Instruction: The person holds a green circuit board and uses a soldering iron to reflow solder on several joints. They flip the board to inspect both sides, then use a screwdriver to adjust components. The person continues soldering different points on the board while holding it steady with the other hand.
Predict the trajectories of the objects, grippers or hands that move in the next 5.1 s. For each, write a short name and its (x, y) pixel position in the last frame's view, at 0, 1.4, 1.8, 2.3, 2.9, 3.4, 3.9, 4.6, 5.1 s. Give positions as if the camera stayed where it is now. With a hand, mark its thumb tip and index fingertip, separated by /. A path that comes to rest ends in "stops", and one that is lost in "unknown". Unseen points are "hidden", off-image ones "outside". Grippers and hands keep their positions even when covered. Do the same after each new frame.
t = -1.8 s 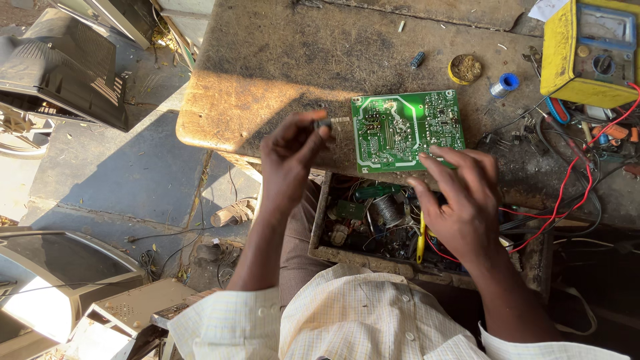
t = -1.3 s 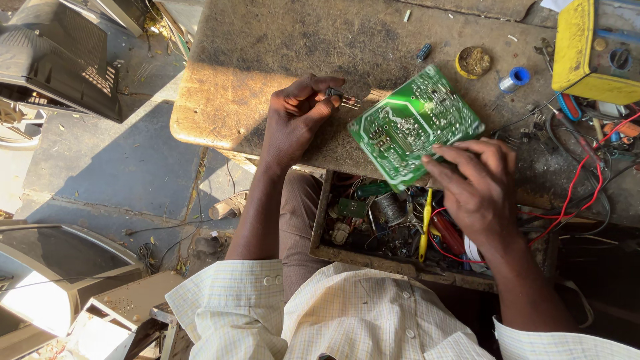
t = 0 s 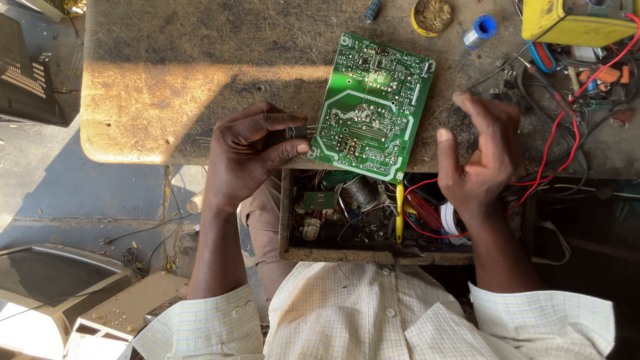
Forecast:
black three-legged transistor: (298, 132) (333, 156) (338, 159) (317, 162) (304, 135) (308, 146) (313, 141) (312, 144) (308, 139)
round yellow flux tin: (431, 16) (364, 155) (358, 165) (388, 133) (439, 17) stops
left hand: (304, 148)/(303, 124) (342, 175)/(332, 149) (347, 176)/(335, 152) (333, 173)/(325, 148) (316, 149)/(310, 124) (317, 161)/(317, 141) (322, 159)/(321, 135) (321, 160)/(321, 137) (315, 156)/(316, 132)
right hand: (446, 125)/(462, 96) (367, 168)/(389, 116) (363, 179)/(377, 135) (384, 146)/(415, 108) (439, 34)/outside (506, 97)/(518, 79) (504, 107)/(526, 81) (503, 101)/(521, 84) (505, 101)/(519, 86)

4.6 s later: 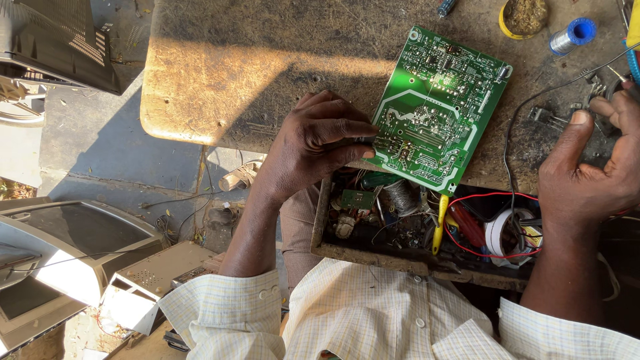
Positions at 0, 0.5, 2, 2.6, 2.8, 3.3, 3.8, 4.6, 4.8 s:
green circuit board: (438, 110) (438, 110) (453, 101) (499, 16) (501, 15) (503, 20) (454, 112) (433, 128) (435, 126)
black three-legged transistor: (365, 141) (361, 136) (341, 103) (341, 98) (341, 96) (341, 94) (326, 89) (334, 98) (335, 101)
left hand: (373, 159)/(376, 135) (366, 154)/(371, 129) (341, 120)/(343, 97) (342, 115)/(346, 96) (342, 113)/(347, 94) (341, 108)/(343, 87) (328, 103)/(325, 83) (336, 115)/(330, 93) (338, 117)/(331, 93)
right hand: (588, 115)/(618, 98) (590, 116)/(614, 100) (486, 156)/(497, 144) outside outside outside (485, 177)/(498, 166) (426, 205)/(437, 193) (424, 205)/(432, 194)

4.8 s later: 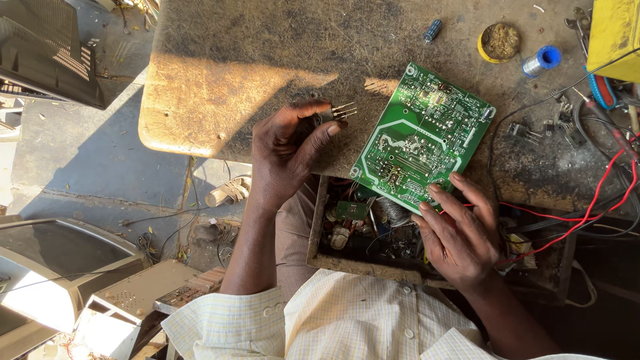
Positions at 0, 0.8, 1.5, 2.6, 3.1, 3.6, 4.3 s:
black three-legged transistor: (331, 115) (332, 116) (348, 135) hidden hidden hidden hidden
left hand: (334, 130)/(327, 108) (336, 132)/(330, 111) (360, 147)/(354, 125) (375, 142)/(365, 119) (376, 140)/(366, 119) (375, 140)/(363, 117) (368, 142)/(357, 124)
right hand: (414, 215)/(422, 204) (413, 216)/(419, 207) (386, 217)/(393, 206) (382, 220)/(390, 204) (381, 219)/(390, 203) (382, 218)/(389, 202) (613, 218)/outside

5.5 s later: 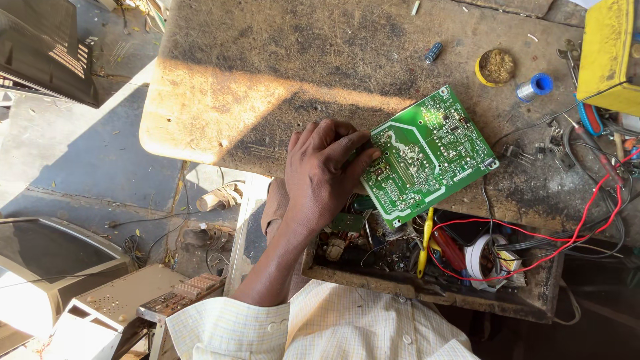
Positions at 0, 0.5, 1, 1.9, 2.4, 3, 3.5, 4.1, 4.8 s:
soldering iron: hidden hidden (629, 165) (509, 153) (501, 155) (494, 161) (489, 168) (491, 171) (485, 190)
left hand: (377, 156)/(366, 138) (378, 157)/(367, 137) (377, 156)/(364, 137) (363, 146)/(357, 126) (366, 151)/(361, 130) (367, 142)/(363, 122) (372, 141)/(374, 108) (371, 163)/(366, 93) (375, 163)/(364, 93)

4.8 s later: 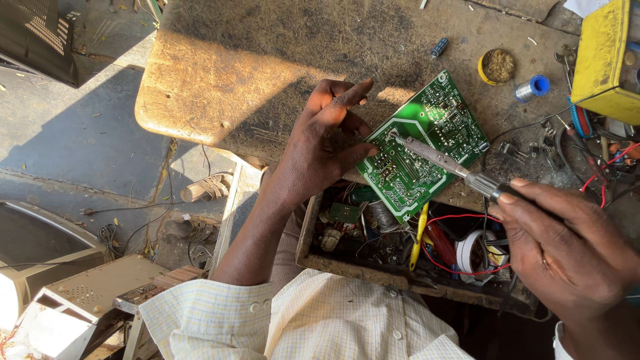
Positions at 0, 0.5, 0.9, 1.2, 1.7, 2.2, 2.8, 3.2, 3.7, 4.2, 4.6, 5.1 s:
green circuit board: (421, 146) (429, 147) (431, 147) (431, 148) (431, 148) (431, 148) (423, 150) (416, 150) (406, 144) (405, 150) (404, 143) (399, 141)
soldering iron: (483, 185) (492, 197) (500, 187) (499, 182) (493, 179) (483, 188) outside outside outside outside stops
left hand: (376, 155)/(371, 83) (381, 146)/(375, 77) (381, 146)/(375, 78) (380, 146)/(374, 77) (378, 145)/(371, 77) (378, 142)/(371, 76) (362, 147)/(351, 86) (352, 135)/(343, 89) (348, 117)/(333, 65) (354, 114)/(334, 73) (351, 112)/(327, 67) (344, 109)/(315, 57)
right hand: (500, 206)/(510, 197) (502, 218)/(519, 207) (525, 205)/(536, 190) (524, 193)/(528, 186) (520, 185)/(512, 178) (511, 189)/(501, 187) outside outside outside (452, 260)/(454, 251) (401, 221)/(396, 209) (411, 229)/(405, 208)

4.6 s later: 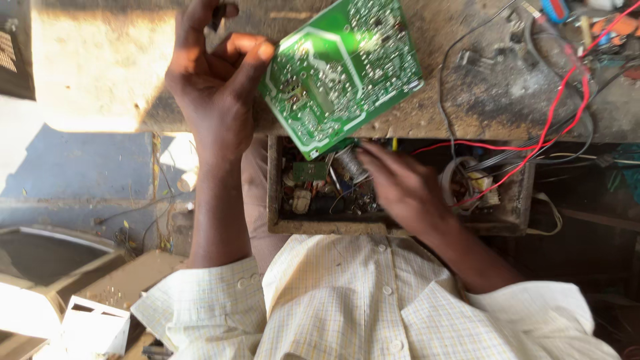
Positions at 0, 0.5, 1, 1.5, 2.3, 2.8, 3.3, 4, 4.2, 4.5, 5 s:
black three-legged transistor: (219, 13) (216, 15) (225, 13) (234, 11) (238, 9) (240, 9) (244, 4) (249, 3) (248, 2) (247, 2) (243, 3)
blue-handled screwdriver: hidden hidden (442, 172) outside outside outside outside (384, 84) (379, 85) (360, 76) (351, 75)
left hand: (268, 48)/outside (259, 47)/outside (264, 48)/outside (269, 47)/outside (275, 48)/outside (278, 45)/outside (284, 38)/outside (285, 40)/outside (285, 40)/outside (283, 41)/outside (279, 40)/outside
right hand: (368, 163)/(358, 151) (384, 170)/(372, 148) (450, 161)/(446, 145) outside outside outside outside (387, 104)/(392, 90) (381, 104)/(389, 93) (372, 99)/(374, 93) (368, 102)/(368, 99)

